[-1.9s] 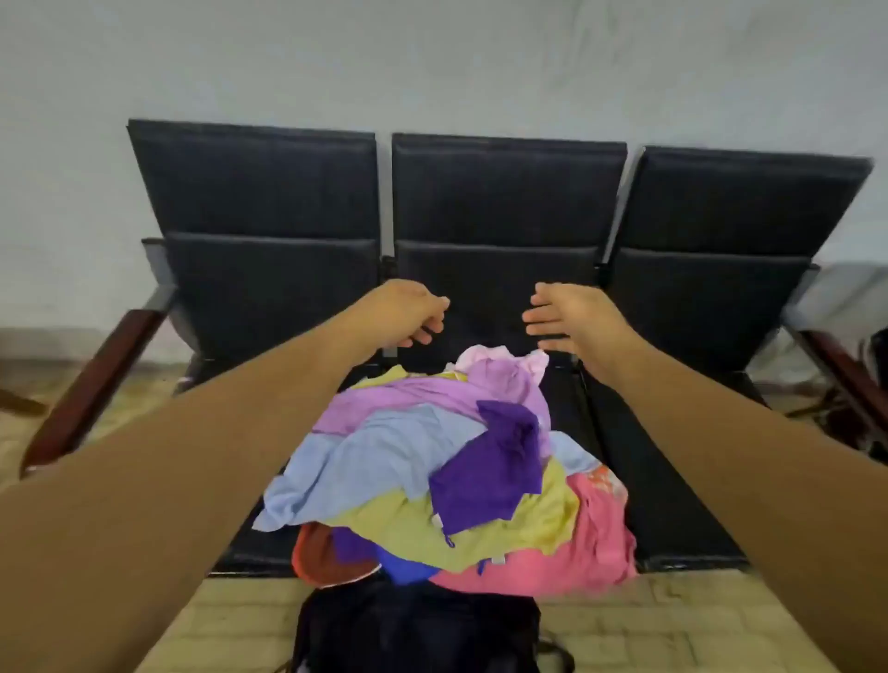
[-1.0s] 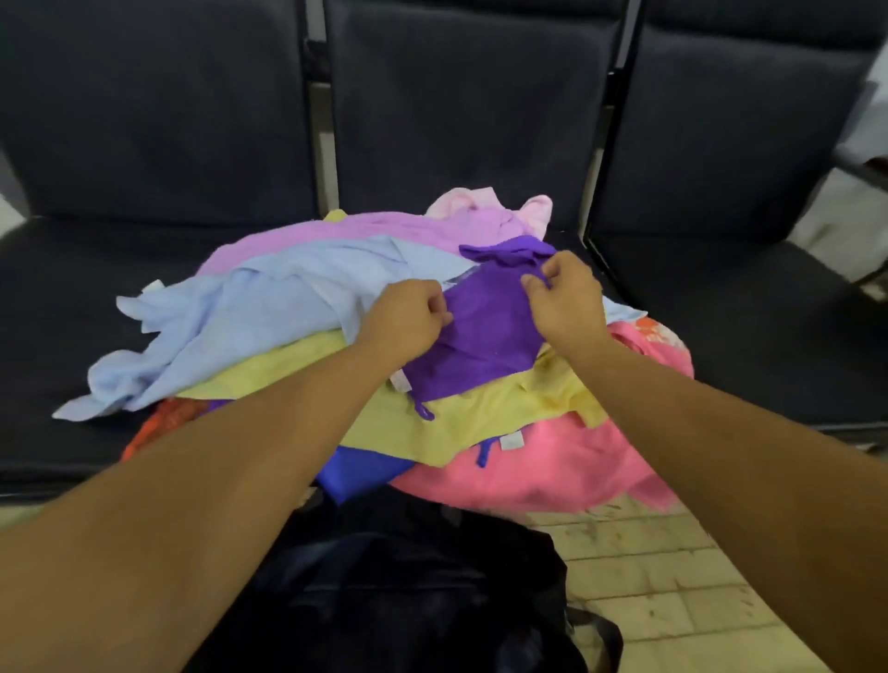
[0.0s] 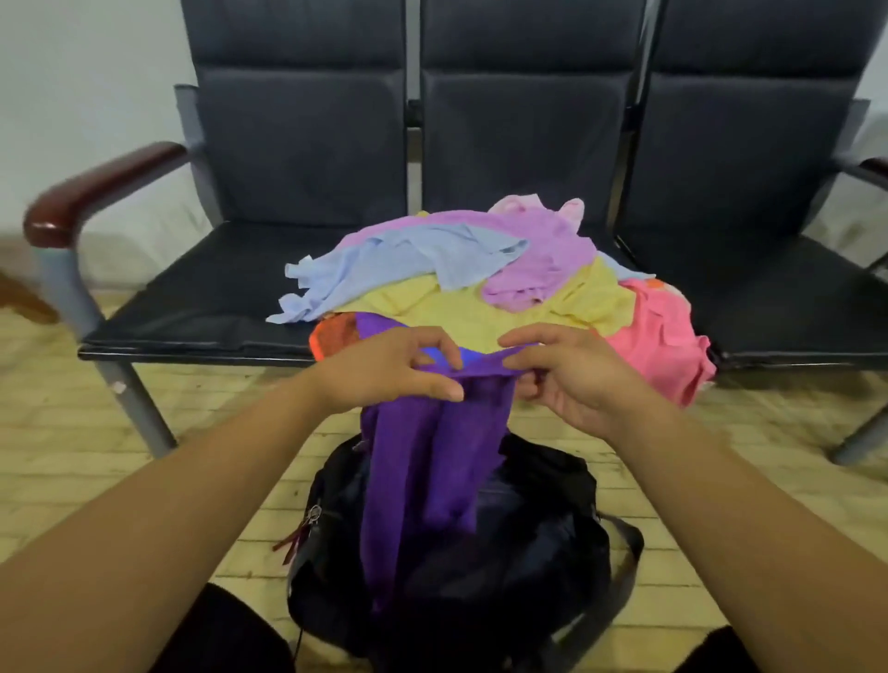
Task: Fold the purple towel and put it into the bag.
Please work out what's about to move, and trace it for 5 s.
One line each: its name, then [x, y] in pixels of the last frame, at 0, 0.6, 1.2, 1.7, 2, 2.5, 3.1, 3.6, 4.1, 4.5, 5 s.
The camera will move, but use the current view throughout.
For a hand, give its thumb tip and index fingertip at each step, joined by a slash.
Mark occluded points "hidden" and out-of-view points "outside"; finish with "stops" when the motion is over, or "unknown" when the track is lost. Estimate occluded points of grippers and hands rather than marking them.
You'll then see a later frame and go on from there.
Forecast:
dark purple towel: [433, 447] [452, 405] [476, 384] [504, 387] [474, 412] [471, 374] [497, 380] [497, 380] [468, 379] [489, 387] [493, 362]
left hand: [471, 387]/[460, 373] [422, 383]/[411, 389] [341, 311]/[350, 314] [393, 278]/[382, 278] [480, 310]/[483, 308] [474, 297]/[484, 303] [437, 345]/[425, 352] [471, 364]/[487, 344] [428, 275]/[462, 284] [469, 323]/[487, 330] [455, 321]/[472, 326]
right hand: [500, 369]/[495, 346] [551, 312]/[545, 318] [594, 302]/[587, 305] [581, 293]/[582, 290] [492, 320]/[489, 316] [482, 314]/[495, 310] [537, 307]/[552, 311] [535, 282]/[540, 276] [496, 353]/[468, 342] [523, 313]/[500, 325] [534, 316]/[515, 320]

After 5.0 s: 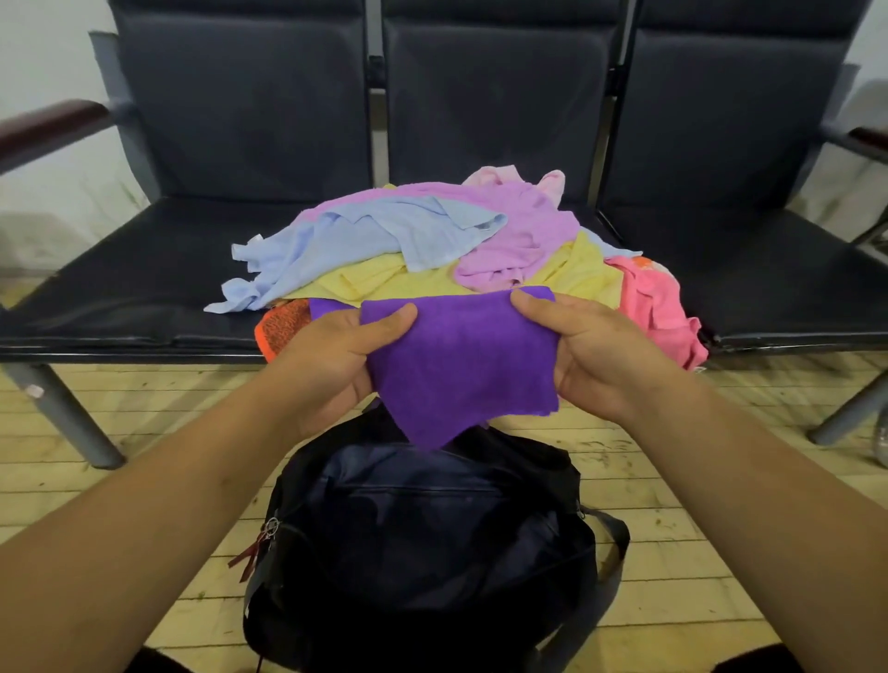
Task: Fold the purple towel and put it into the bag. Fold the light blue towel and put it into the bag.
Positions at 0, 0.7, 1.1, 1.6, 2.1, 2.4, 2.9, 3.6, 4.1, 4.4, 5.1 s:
dark purple towel: [461, 361] [450, 336] [455, 356] [395, 442] [381, 508] [373, 521] [376, 497] stops
light blue towel: [361, 239] [361, 239] [361, 239] [361, 239] [361, 239] [361, 239] [361, 239] [361, 239] [343, 235] [401, 190] outside
left hand: [414, 309]/[436, 314] [396, 283]/[410, 275] [375, 265]/[394, 259] [364, 428]/[370, 393] [355, 496]/[349, 473] [351, 532]/[323, 520] [361, 480]/[355, 490] [420, 276]/[414, 245] [396, 214]/[404, 219] [387, 122]/[401, 106] outside
right hand: [512, 301]/[489, 307] [523, 265]/[515, 275] [556, 239]/[493, 269] [430, 426]/[423, 414] [409, 507]/[410, 501] [385, 536]/[404, 527] [431, 485]/[437, 489] [501, 278]/[507, 240] [432, 259]/[438, 218] [487, 135]/[470, 138] outside

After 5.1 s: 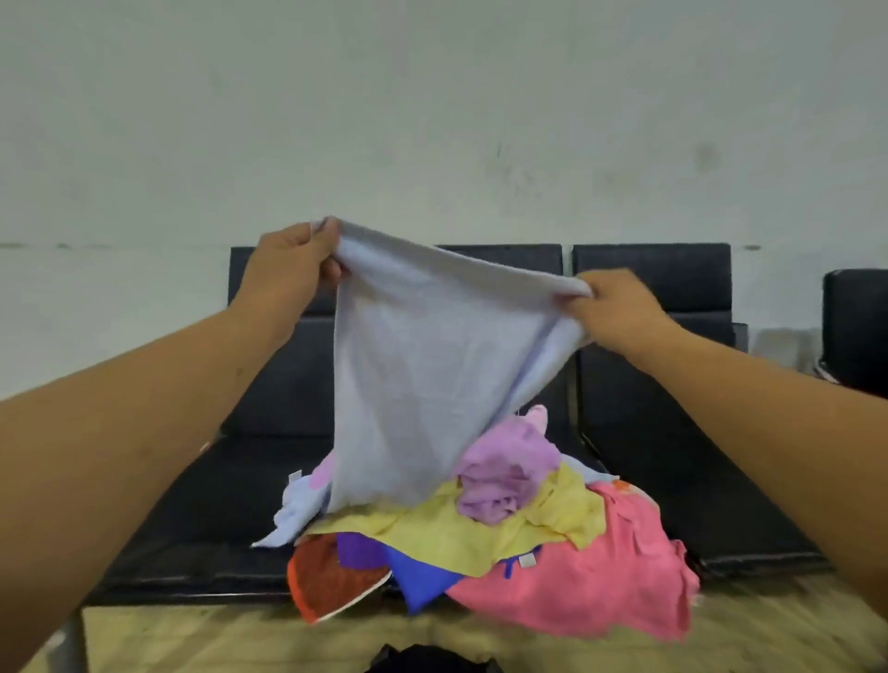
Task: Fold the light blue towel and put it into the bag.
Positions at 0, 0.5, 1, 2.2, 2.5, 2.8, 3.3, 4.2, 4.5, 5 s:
light blue towel: [430, 361] [430, 382] [430, 506] [428, 592] [436, 597] [445, 587] [468, 602] [456, 558] [465, 557] [475, 621]
left hand: [336, 219]/[339, 265] [291, 160]/[302, 178] [318, 339]/[312, 347] [438, 419]/[433, 417] [438, 428]/[433, 428] [434, 474]/[427, 479] [466, 506]/[477, 467] [420, 369]/[401, 386] [410, 371]/[406, 377] [459, 532]/[482, 530]
right hand: [561, 298]/[564, 319] [578, 207]/[581, 213] [548, 342]/[552, 340] [450, 422]/[439, 417] [446, 435]/[437, 426] [470, 422]/[460, 410] [487, 439]/[477, 429] [530, 380]/[526, 379] [524, 378]/[517, 385] [514, 430]/[495, 434]

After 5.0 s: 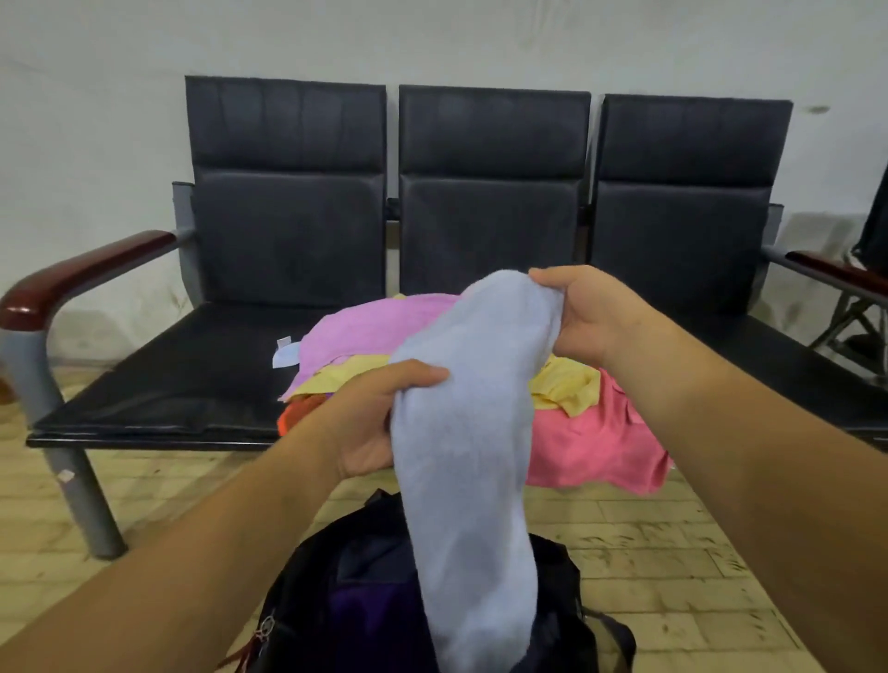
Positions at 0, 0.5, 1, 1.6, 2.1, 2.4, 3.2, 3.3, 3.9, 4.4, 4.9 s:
light blue towel: [469, 465] [446, 489] [496, 472] [448, 494] [496, 471] [461, 488] [490, 453] [486, 458] [485, 471] [471, 453] [490, 439]
left hand: [455, 380]/[481, 379] [414, 345]/[450, 355] [483, 459]/[495, 444] [416, 364]/[417, 371] [471, 409]/[484, 400] [451, 370]/[474, 377] [438, 378]/[448, 392] [440, 374]/[428, 381] [433, 401]/[430, 391] [406, 365]/[399, 357] [458, 415]/[456, 393]
right hand: [524, 282]/[500, 288] [471, 428]/[452, 419] [516, 359]/[495, 367] [486, 424]/[462, 419] [522, 374]/[512, 381] [521, 384]/[483, 405] [544, 375]/[535, 372] [544, 377]/[535, 383] [539, 399]/[537, 378] [533, 382]/[534, 371] [537, 343]/[533, 348]

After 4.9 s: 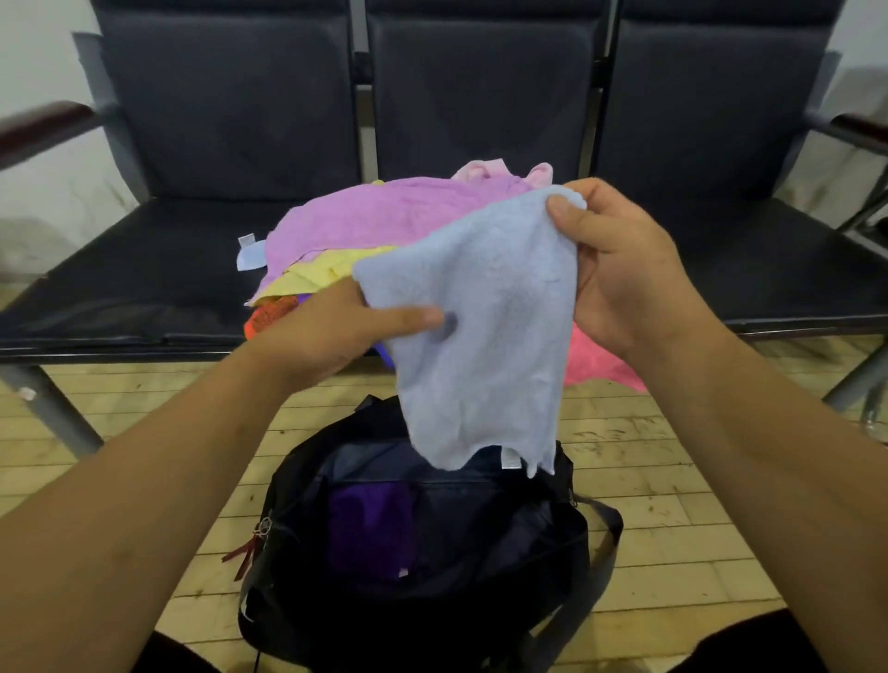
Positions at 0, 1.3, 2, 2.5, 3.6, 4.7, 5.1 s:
light blue towel: [486, 333] [494, 379] [480, 338] [462, 326] [418, 483] [368, 522] [368, 522]
left hand: [446, 304]/[443, 278] [462, 298]/[483, 289] [433, 299]/[445, 284] [398, 271]/[411, 264] [381, 458]/[381, 429] [359, 452]/[363, 458] [360, 260]/[370, 259]
right hand: [549, 206]/[543, 212] [548, 249]/[514, 248] [526, 275]/[501, 277] [526, 271]/[522, 264] [446, 477]/[442, 440] [415, 448]/[420, 451] [446, 269]/[453, 269]

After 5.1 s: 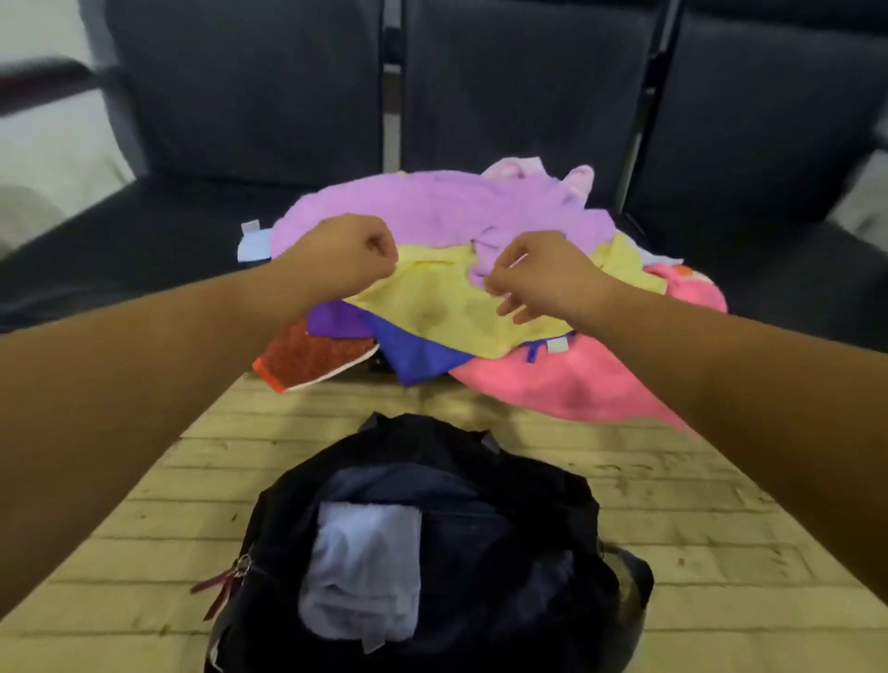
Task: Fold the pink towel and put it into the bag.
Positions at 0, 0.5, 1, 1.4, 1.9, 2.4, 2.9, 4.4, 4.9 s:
lilac-pink towel: [437, 211] [434, 216] [471, 27] [541, 137] [490, 192] [455, 227] [444, 303] [482, 438] [482, 441]
left hand: [384, 263]/[396, 263] [499, 299]/[491, 270] [593, 4]/outside outside unknown
right hand: [488, 282]/[496, 282] [555, 276]/[549, 281] outside unknown

